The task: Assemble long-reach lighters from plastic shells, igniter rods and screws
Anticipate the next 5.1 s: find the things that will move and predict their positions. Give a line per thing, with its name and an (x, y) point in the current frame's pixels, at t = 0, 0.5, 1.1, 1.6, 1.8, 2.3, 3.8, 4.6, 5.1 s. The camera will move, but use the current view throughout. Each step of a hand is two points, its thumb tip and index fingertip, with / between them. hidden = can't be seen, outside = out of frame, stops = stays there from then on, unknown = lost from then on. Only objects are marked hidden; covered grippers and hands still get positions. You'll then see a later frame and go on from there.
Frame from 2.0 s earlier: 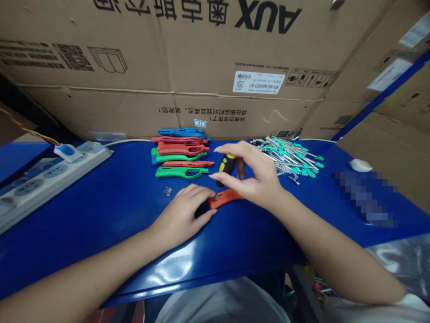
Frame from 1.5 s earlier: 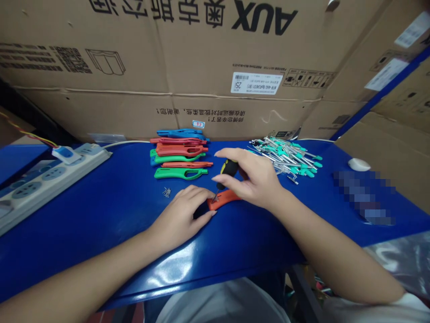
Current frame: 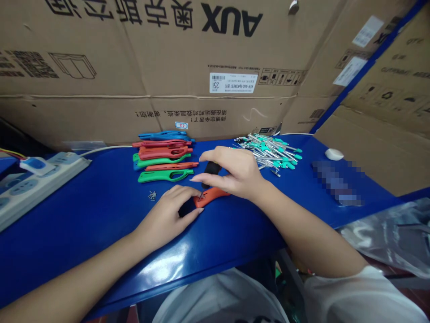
assembled red long-reach lighter: (216, 193) (216, 192) (211, 193) (214, 192) (213, 193) (212, 195) (203, 203) (209, 198) (210, 200)
black and yellow screwdriver: (210, 174) (202, 173) (196, 182) (204, 175) (198, 176) (203, 176) (194, 179) (192, 188) (193, 185)
right hand: (191, 181)/(194, 162) (202, 161)/(187, 142) (179, 189)/(180, 171) (199, 163)/(194, 155) (198, 164)/(186, 152) (191, 175)/(191, 164) (183, 180)/(173, 167) (188, 183)/(176, 183) (191, 179)/(176, 180)

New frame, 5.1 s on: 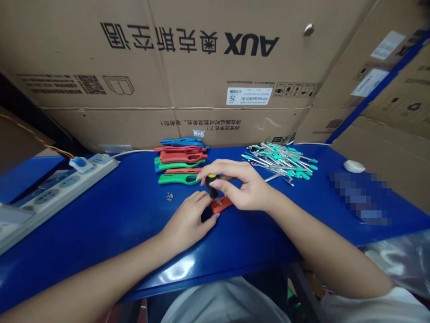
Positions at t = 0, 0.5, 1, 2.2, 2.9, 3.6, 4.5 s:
assembled red long-reach lighter: (225, 203) (232, 202) (223, 206) hidden (106, 190) stops
black and yellow screwdriver: (213, 188) (220, 181) (265, 142) (267, 143) (264, 152) (259, 158) hidden
right hand: (211, 181)/(198, 182) (216, 169)/(212, 161) (256, 141)/(252, 135) (258, 141)/(256, 143) (255, 155)/(259, 152) (258, 165)/(257, 162) (236, 181)/(235, 182)

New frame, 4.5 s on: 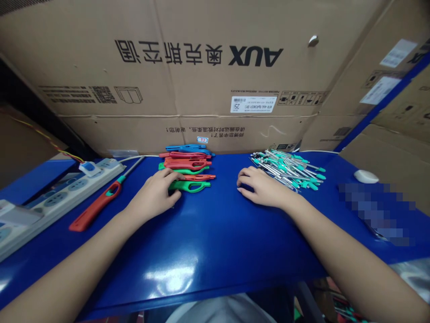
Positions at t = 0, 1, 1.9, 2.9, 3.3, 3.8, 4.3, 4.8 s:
red plastic shell half: hidden (215, 174) (219, 203) (220, 199) (220, 198) (213, 192) stops
red plastic shell half: hidden (214, 178) (217, 207) (230, 213) (227, 220) (228, 217) (220, 211) (212, 211)
metal igniter rod with wires: hidden hidden hidden hidden hidden hidden (290, 162) (260, 163)
left hand: (179, 190)/(184, 181) (217, 186)/(212, 186) (209, 210)/(213, 196) (207, 207)/(211, 193) (210, 207)/(212, 195) (212, 222)/(214, 216) (207, 218)/(204, 214) (201, 218)/(199, 212)
right hand: (239, 189)/(239, 190) (242, 176)/(247, 183) (235, 214)/(236, 210) (242, 199)/(247, 204) (237, 202)/(248, 203) (296, 181)/(290, 176) (293, 168)/(293, 166) (263, 170)/(263, 171)

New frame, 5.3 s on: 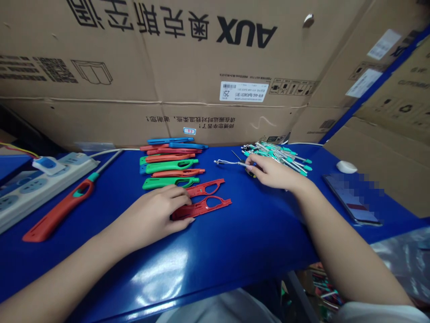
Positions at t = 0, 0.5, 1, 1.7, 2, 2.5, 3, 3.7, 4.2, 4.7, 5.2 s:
metal igniter rod with wires: (247, 166) (239, 180) (239, 195) (232, 202) (229, 199) (230, 199) (225, 202) (222, 200) (234, 199) stops
left hand: (191, 217)/(190, 209) (198, 211)/(198, 195) (197, 222)/(198, 202) (198, 211)/(204, 207) (198, 213)/(205, 207) (199, 207)/(197, 210) (200, 199)/(193, 220) (195, 202)/(194, 215) (197, 206)/(196, 210) (199, 218)/(196, 213) (193, 216)/(202, 197)
right hand: (248, 168)/(248, 171) (242, 184)/(243, 181) (239, 201)/(240, 198) (230, 208)/(228, 208) (227, 203)/(227, 205) (229, 204)/(225, 206) (221, 205)/(223, 206) (222, 203)/(216, 202) (240, 200)/(236, 199) (239, 196)/(234, 197) (240, 195)/(237, 198)

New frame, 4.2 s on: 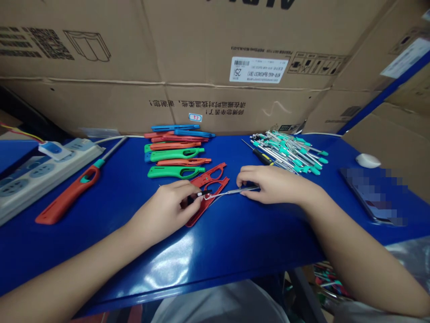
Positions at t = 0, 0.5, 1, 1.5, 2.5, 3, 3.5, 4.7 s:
left hand: (203, 197)/(202, 201) (204, 209)/(202, 203) (198, 207)/(208, 188) (200, 206)/(209, 191) (201, 205)/(211, 196) (202, 204)/(213, 193) (204, 204)/(214, 191) (197, 207)/(211, 193)
right hand: (248, 192)/(243, 191) (247, 188)/(242, 189) (249, 187)/(244, 189) (255, 187)/(254, 197) (231, 194)/(230, 194) (232, 203)/(233, 199) (230, 201)/(233, 200) (229, 202)/(233, 200)

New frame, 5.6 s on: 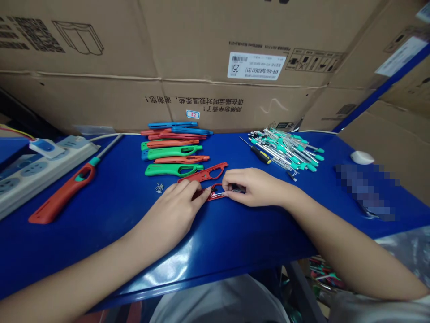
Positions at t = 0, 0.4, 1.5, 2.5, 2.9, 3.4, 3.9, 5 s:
left hand: (201, 202)/(212, 192) (199, 203)/(214, 193) (200, 203)/(214, 196) (204, 202)/(216, 198) (200, 202)/(217, 199) stops
right hand: (229, 194)/(230, 195) (224, 192)/(230, 194) (220, 194)/(220, 196) (223, 196)/(222, 197) (226, 196)/(223, 195) (222, 199)/(221, 199) (224, 197)/(222, 199) (223, 193)/(220, 198)

